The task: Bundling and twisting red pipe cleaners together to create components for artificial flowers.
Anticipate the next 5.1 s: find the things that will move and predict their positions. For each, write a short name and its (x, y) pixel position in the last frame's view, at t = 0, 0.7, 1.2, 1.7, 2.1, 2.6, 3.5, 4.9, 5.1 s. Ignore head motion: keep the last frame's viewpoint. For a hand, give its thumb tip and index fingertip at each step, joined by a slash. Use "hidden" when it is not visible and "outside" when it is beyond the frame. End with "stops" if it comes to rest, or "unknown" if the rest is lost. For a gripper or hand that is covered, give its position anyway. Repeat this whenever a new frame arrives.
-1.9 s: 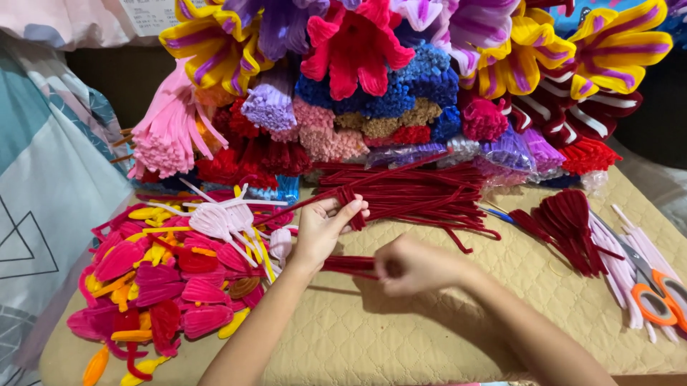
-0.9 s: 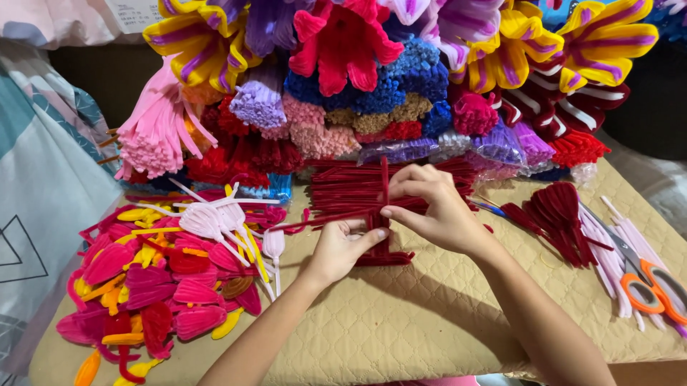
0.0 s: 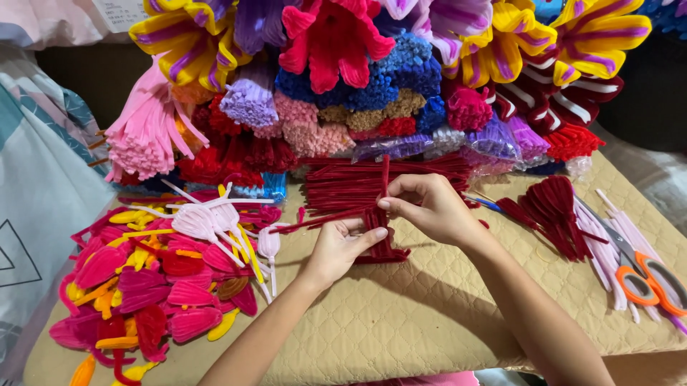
short dark red pipe cleaner: (384, 199) (384, 201) (380, 204) (381, 202) (381, 201) (369, 195) hidden (383, 200) (381, 200)
right hand: (382, 204)/(380, 204) (384, 204)/(382, 205) (381, 211)/(380, 211) (383, 207)/(380, 209) (384, 208)/(379, 204) (379, 211)/(372, 201) (384, 219)/(388, 220) (388, 213)/(391, 226) (381, 211)/(383, 199)

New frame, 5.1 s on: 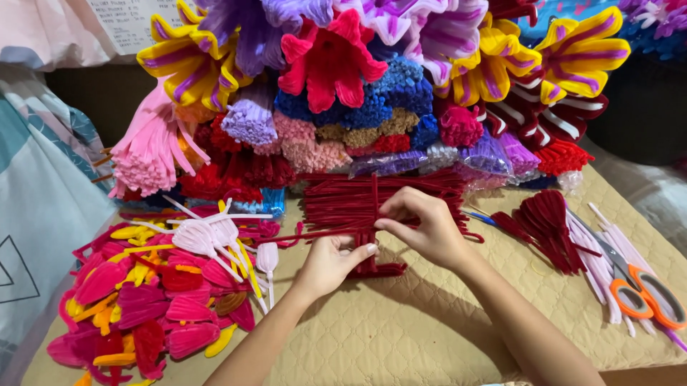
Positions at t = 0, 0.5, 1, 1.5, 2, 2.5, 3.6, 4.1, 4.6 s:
dark red pipe cleaner petal bundle: (365, 240) (364, 242) (370, 245) (375, 253) (380, 255) (388, 248) (376, 264) (368, 253) (362, 248)
left hand: (377, 249)/(380, 244) (376, 254)/(375, 248) (382, 260)/(384, 247) (391, 267)/(392, 258) (397, 270)/(396, 265) (366, 239)/(351, 246) (400, 279)/(420, 276) (392, 258)/(409, 249) (384, 261)/(396, 259)
right hand: (377, 226)/(379, 213) (375, 238)/(379, 232) (380, 240)/(387, 242) (375, 240)/(376, 240) (377, 251)/(372, 241) (384, 236)/(382, 235) (388, 244)/(384, 243) (391, 251)/(384, 246) (370, 243)/(376, 222)

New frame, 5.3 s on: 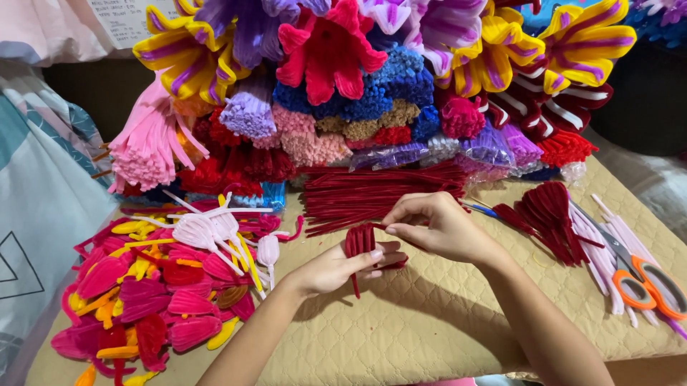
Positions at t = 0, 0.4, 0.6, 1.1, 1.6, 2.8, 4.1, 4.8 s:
dark red pipe cleaner petal bundle: (360, 242) (363, 243) (367, 247) (366, 242) (364, 243) (308, 220) (334, 239) (373, 255)
left hand: (387, 251)/(396, 255) (390, 256)/(405, 241) (391, 259)/(406, 249) (389, 255)/(412, 254) (393, 251)/(415, 248) (330, 202)/(354, 175) (373, 235)/(375, 186) (390, 267)/(407, 260)
right hand: (390, 231)/(385, 227) (380, 243)/(375, 238) (375, 241)/(372, 231) (386, 231)/(377, 221) (381, 240)/(373, 223) (390, 220)/(378, 214) (372, 231)/(365, 227) (383, 253)/(375, 237)

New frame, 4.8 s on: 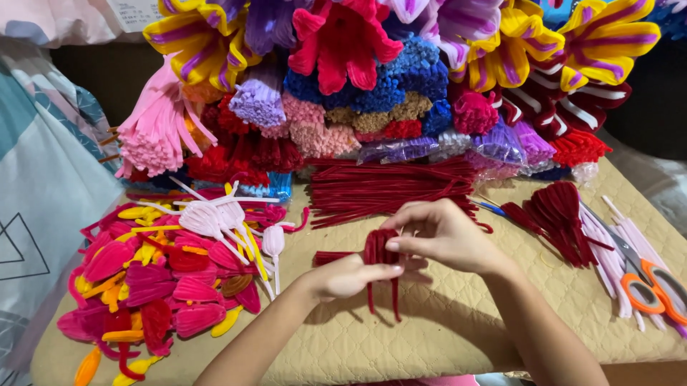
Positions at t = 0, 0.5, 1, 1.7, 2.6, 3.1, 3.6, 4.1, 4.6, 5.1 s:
dark red pipe cleaner petal bundle: (380, 249) (384, 253) (384, 258) (383, 259) (382, 255) (381, 252) (348, 227) (341, 237) (332, 232) (328, 227)
left hand: (397, 261)/(414, 255) (407, 271)/(424, 267) (397, 278)/(413, 276) (409, 281)/(428, 285) (407, 272)/(431, 276) (405, 270)/(427, 269) (378, 225)/(397, 204) (376, 225)/(385, 186) (362, 220)/(374, 180) (355, 209)/(364, 173)
right hand: (391, 247)/(383, 230) (385, 256)/(383, 251) (387, 258)/(383, 255) (389, 258)/(380, 250) (391, 246)/(381, 234) (389, 249)/(383, 240) (392, 222)/(390, 212) (379, 228)/(371, 227) (375, 232)/(365, 224) (359, 246)/(360, 213)

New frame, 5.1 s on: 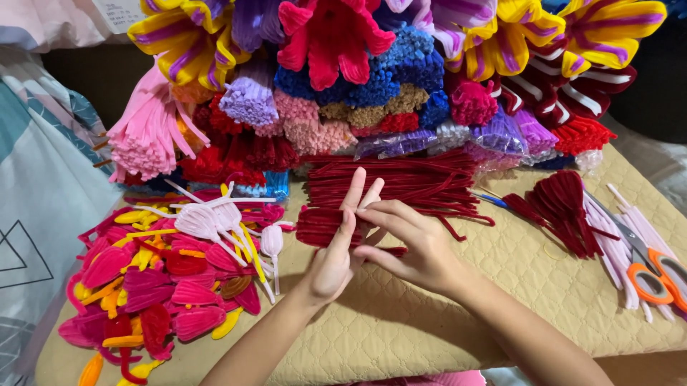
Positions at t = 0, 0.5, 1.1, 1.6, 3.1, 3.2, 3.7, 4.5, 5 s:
dark red pipe cleaner petal bundle: (322, 227) (323, 231) (328, 231) (330, 235) (357, 289) (356, 287) (355, 298) (382, 267) (386, 256)
left hand: (349, 208)/(359, 171) (348, 212)/(359, 173) (359, 219)/(381, 182) (360, 219)/(382, 185) (377, 277)/(369, 287) (375, 277)/(364, 284) (380, 287)/(365, 295) (388, 270)/(381, 273) (382, 266)/(380, 264)
right hand: (355, 246)/(355, 213) (360, 238)/(357, 213) (365, 235)/(360, 229) (365, 234)/(368, 232) (394, 270)/(380, 266) (407, 277)/(394, 248) (436, 257)/(430, 241) (376, 227)/(386, 227) (389, 234)/(393, 233)

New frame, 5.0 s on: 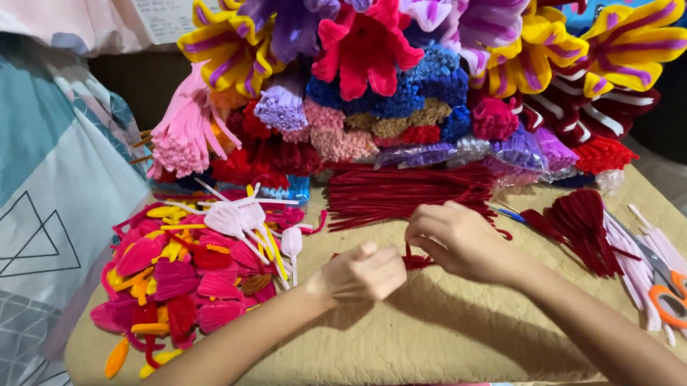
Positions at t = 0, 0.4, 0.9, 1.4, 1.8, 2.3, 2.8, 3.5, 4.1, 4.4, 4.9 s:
dark red pipe cleaner petal bundle: (406, 263) (377, 256) (400, 261) (405, 262) (383, 262) (389, 276) (391, 263) (384, 262) (404, 262) (408, 204) (420, 228)
left hand: (402, 272)/(399, 271) (385, 253)/(380, 253) (402, 268)/(389, 269) (405, 270)/(397, 270) (402, 262)/(397, 267) (401, 260)/(404, 267) (397, 262)/(390, 260) (397, 270)/(387, 271) (394, 240)/(393, 243) (420, 221)/(411, 203) (434, 256)/(425, 256)
right hand: (410, 241)/(414, 240) (413, 266)/(414, 267) (408, 262)/(403, 265) (414, 257)/(417, 261) (408, 255)/(402, 258) (412, 252)/(413, 248) (409, 257)/(408, 254) (410, 267)/(409, 262) (407, 260)/(401, 262) (416, 239)/(410, 237) (422, 234)/(419, 225)

